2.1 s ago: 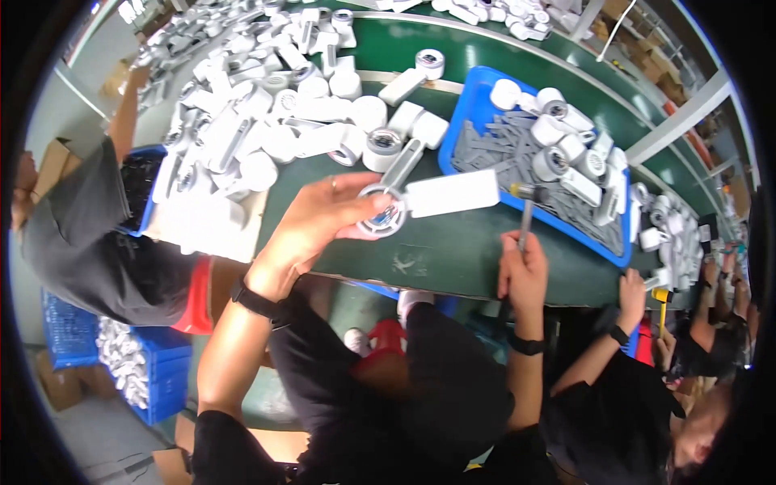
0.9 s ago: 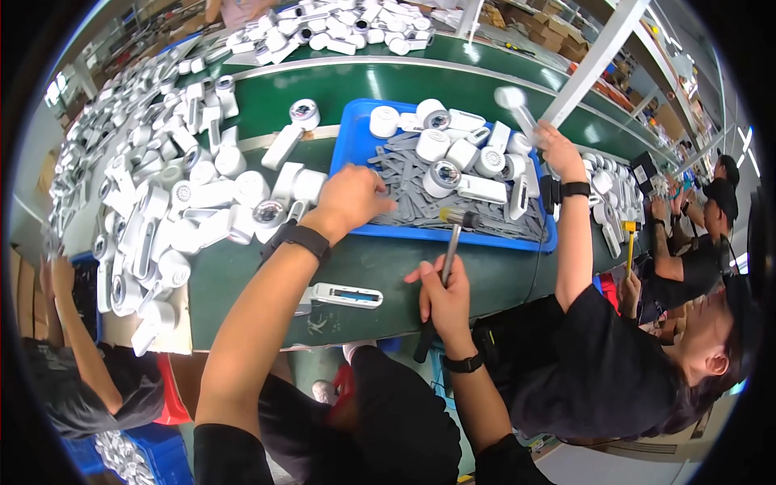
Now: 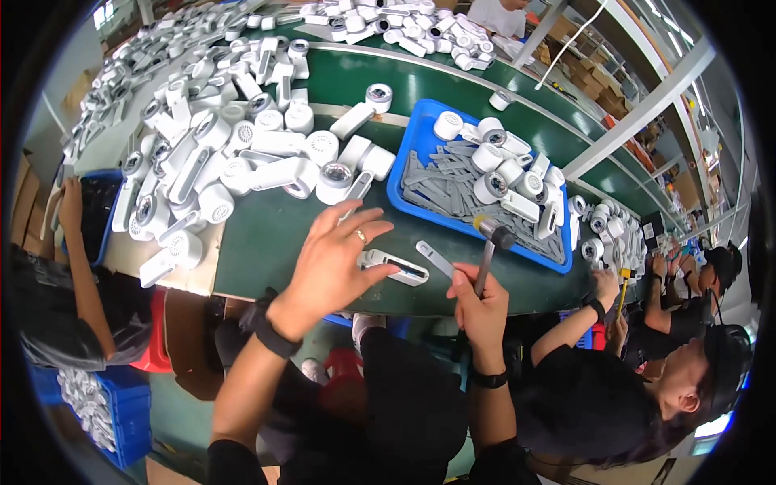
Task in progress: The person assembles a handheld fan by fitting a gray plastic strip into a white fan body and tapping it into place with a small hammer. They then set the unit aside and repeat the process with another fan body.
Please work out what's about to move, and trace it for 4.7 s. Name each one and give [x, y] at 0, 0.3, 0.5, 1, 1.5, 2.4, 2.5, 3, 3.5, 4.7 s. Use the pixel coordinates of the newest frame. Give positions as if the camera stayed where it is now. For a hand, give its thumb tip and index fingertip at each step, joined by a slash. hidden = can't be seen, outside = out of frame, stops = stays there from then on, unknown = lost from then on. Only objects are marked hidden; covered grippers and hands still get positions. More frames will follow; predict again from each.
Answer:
small hammer with yellow and black head: [481, 279] [438, 272] [439, 268] [440, 260] [444, 271] [441, 273] [439, 271] [438, 273] [480, 291] [458, 317]
white handheld fan body: [378, 262] [374, 261] [377, 262] [393, 266] [388, 277] [376, 275] [373, 274] [385, 274] stops
gray plastic strip: [438, 259] [390, 266] [390, 266] [397, 267] [399, 274] [394, 274] [392, 272] [399, 273] stops
left hand: [388, 266]/[384, 231] [375, 275]/[371, 246] [376, 273]/[373, 246] [378, 275]/[375, 254] [375, 284]/[373, 263] [370, 283]/[369, 260] [371, 282]/[368, 259] [381, 282]/[395, 264] stops
right hand: [452, 273]/[448, 266] [415, 272]/[409, 264] [415, 270]/[409, 262] [418, 268]/[412, 260] [424, 266]/[414, 271] [418, 277]/[409, 274] [417, 273]/[407, 272] [416, 273]/[406, 270] [478, 280]/[450, 294] [466, 300]/[448, 333]

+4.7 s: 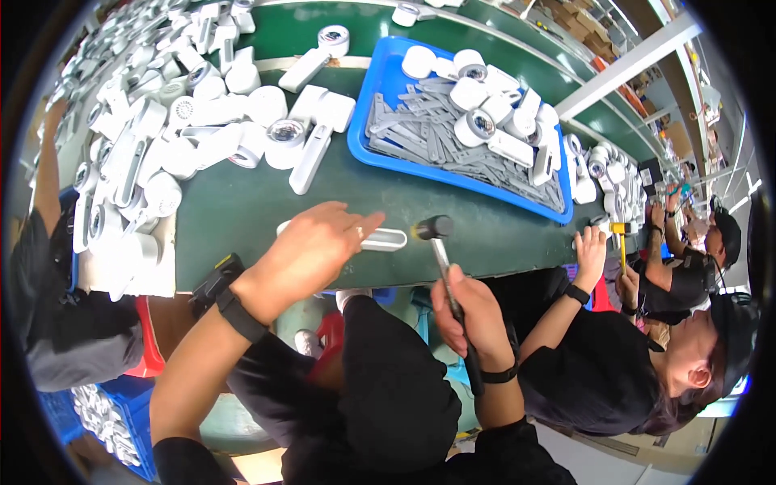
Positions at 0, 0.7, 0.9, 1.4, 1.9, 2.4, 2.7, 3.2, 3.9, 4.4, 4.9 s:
small hammer with yellow and black head: [450, 285] [435, 268] [405, 266] [399, 264] [395, 256] [382, 263] [399, 264] [436, 234] [484, 223] [482, 225] [475, 246]
white handheld fan body: [367, 236] [340, 222] [343, 224] [341, 225] [348, 224] [344, 224] [343, 218] [362, 207] stops
gray plastic strip: [381, 236] [318, 236] [328, 235] [324, 238] [331, 235] [322, 238] [323, 233] hidden hidden hidden hidden
gray plastic strip: hidden hidden hidden hidden hidden hidden hidden hidden hidden [406, 105] [424, 227]
left hand: [354, 247]/[372, 231] [313, 268]/[299, 235] [322, 254]/[308, 241] [320, 253]/[307, 243] [322, 252]/[310, 242] [322, 251]/[310, 241] [322, 248]/[307, 241] [384, 255]/[377, 265] [367, 128]/[367, 116] [403, 114]/[397, 110] [425, 235]/[423, 233]
right hand: [458, 265]/[439, 304] [445, 266]/[416, 249] [410, 268]/[384, 255] [405, 271]/[392, 244] [402, 268]/[394, 237] [378, 273]/[366, 247] [385, 273]/[389, 280] [404, 240]/[428, 251] [458, 224]/[474, 235] [459, 224]/[471, 235] [451, 238]/[440, 230]

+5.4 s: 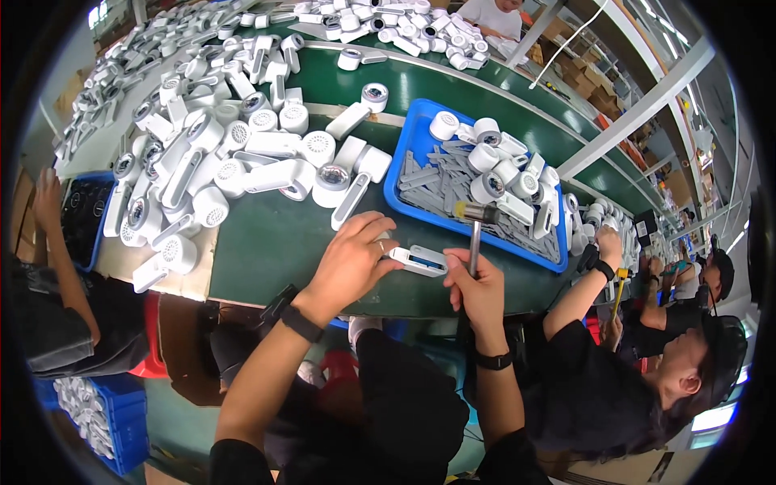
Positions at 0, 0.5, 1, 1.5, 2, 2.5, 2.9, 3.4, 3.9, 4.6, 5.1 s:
small hammer with yellow and black head: [473, 264] [454, 261] [452, 263] [458, 270] [455, 271] [471, 279] [474, 308] [461, 301] [486, 306] [429, 274] [412, 278]
white handheld fan body: [403, 255] [399, 256] [405, 262] [403, 259] [404, 262] [410, 260] [415, 261] [415, 261] [378, 249] stops
gray plastic strip: [423, 258] [411, 259] [412, 263] [418, 263] [418, 264] [428, 264] [430, 264] [428, 264] [360, 251] stops
left hand: [396, 268]/[395, 246] [395, 267]/[396, 245] [393, 268]/[397, 249] [394, 267]/[392, 253] [404, 269]/[418, 251] [410, 272]/[419, 261] [410, 271]/[421, 261] [408, 273]/[418, 261] [350, 279]/[357, 264] [341, 267]/[351, 248] unknown
right hand: [451, 260]/[445, 255] [432, 263]/[427, 257] [429, 265]/[425, 261] [445, 258]/[431, 264] [438, 259]/[424, 263] [471, 276]/[458, 262] [471, 316]/[463, 290] [468, 306]/[457, 289] [476, 313]/[467, 298] [431, 285]/[420, 267] [417, 285]/[411, 265]

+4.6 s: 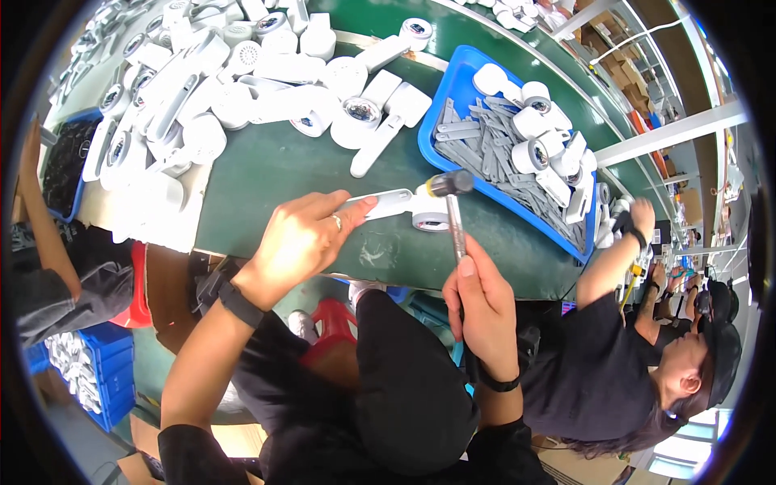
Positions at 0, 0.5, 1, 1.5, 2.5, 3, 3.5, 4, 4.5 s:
small hammer with yellow and black head: [460, 246] [439, 247] [448, 245] [436, 246] [486, 244] [480, 250] [486, 245] [535, 250] [535, 248]
white handheld fan body: [403, 202] [402, 204] [400, 205] [397, 206] [359, 72] hidden hidden hidden hidden
white handheld fan body: [542, 172] [542, 172] [542, 172] [542, 172] [542, 172] [542, 172] [542, 172] [543, 174] [441, 173]
right hand: [462, 260]/[448, 234] [444, 257]/[437, 230] [453, 259]/[442, 233] [431, 256]/[416, 229] [489, 247]/[474, 226] [486, 256]/[468, 236] [480, 257]/[472, 232] [523, 247]/[519, 240] [522, 245]/[519, 238]

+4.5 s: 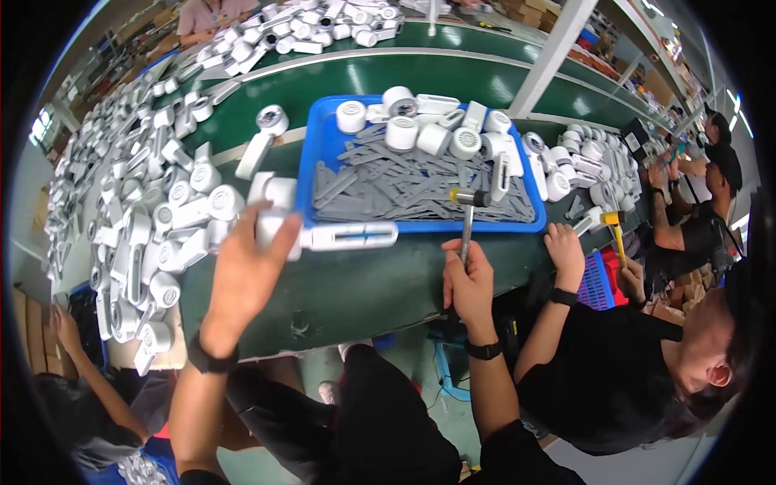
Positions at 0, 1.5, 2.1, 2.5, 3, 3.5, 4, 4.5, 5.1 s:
small hammer with yellow and black head: [464, 249] [447, 258] [377, 336] [436, 284] [369, 277] [353, 279] [350, 279] [363, 276] [362, 282]
white handheld fan body: [325, 236] [319, 289] [319, 289] [319, 289] [317, 289] [319, 292] [326, 296] stops
gray plastic strip: hidden [340, 253] [333, 345] [380, 288] [319, 296] [313, 298] [314, 299] stops
gray plastic strip: hidden [340, 253] [322, 344] [302, 364] [275, 346] [250, 329] [229, 312] [232, 315] [240, 294]
left hand: [295, 221]/[268, 209] [337, 278]/[345, 267] [330, 346]/[330, 335] [281, 344]/[291, 331] [296, 322]/[281, 292] [294, 314]/[286, 292] [290, 315]/[290, 297] [292, 320]/[288, 301] [309, 315]/[317, 300]
right hand: [448, 253]/[443, 247] [430, 262]/[424, 263] [356, 344]/[367, 343] [409, 288]/[408, 288] [348, 294]/[345, 284] [344, 297]/[339, 288] [344, 300]/[339, 290] [343, 288]/[343, 289] [340, 287]/[338, 291]

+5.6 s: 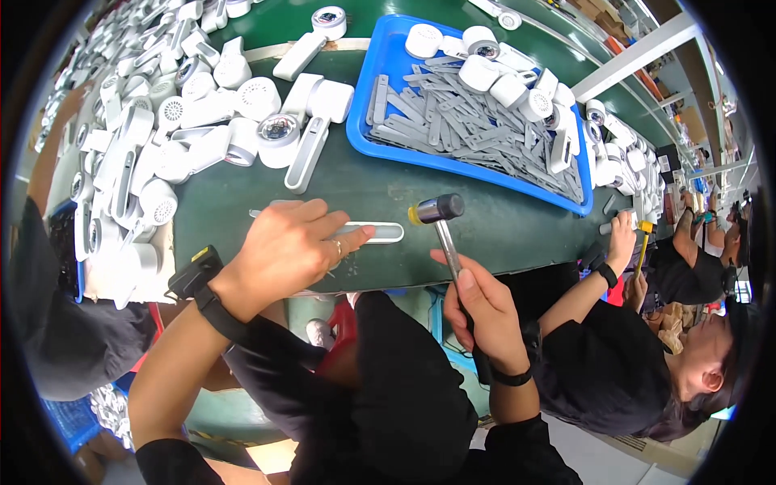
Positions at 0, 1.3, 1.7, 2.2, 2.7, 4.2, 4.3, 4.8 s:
small hammer with yellow and black head: [456, 269] [476, 229] [430, 244] [447, 228] [398, 240] [468, 233] [437, 207] [482, 232]
white handheld fan body: [352, 230] [336, 228] [372, 199] [379, 197] [375, 196] [385, 223] [360, 206] [354, 216]
gray plastic strip: [375, 232] [313, 240] [354, 198] [357, 198] [348, 201] hidden hidden hidden
gray plastic strip: [257, 215] hidden hidden hidden hidden [340, 269] [318, 307] [427, 231]
left hand: [344, 245]/[359, 233] [300, 273]/[304, 245] [333, 223]/[344, 204] [331, 225]/[344, 204] [341, 220]/[336, 199] [372, 266]/[375, 259] [293, 247]/[332, 226] [346, 238]/[338, 183]
right hand: [467, 269]/[436, 252] [480, 223]/[459, 205] [438, 247]/[415, 229] [431, 240]/[412, 219] [405, 251]/[389, 231] [434, 256]/[448, 246] [415, 228]/[424, 201] [445, 242]/[439, 234]

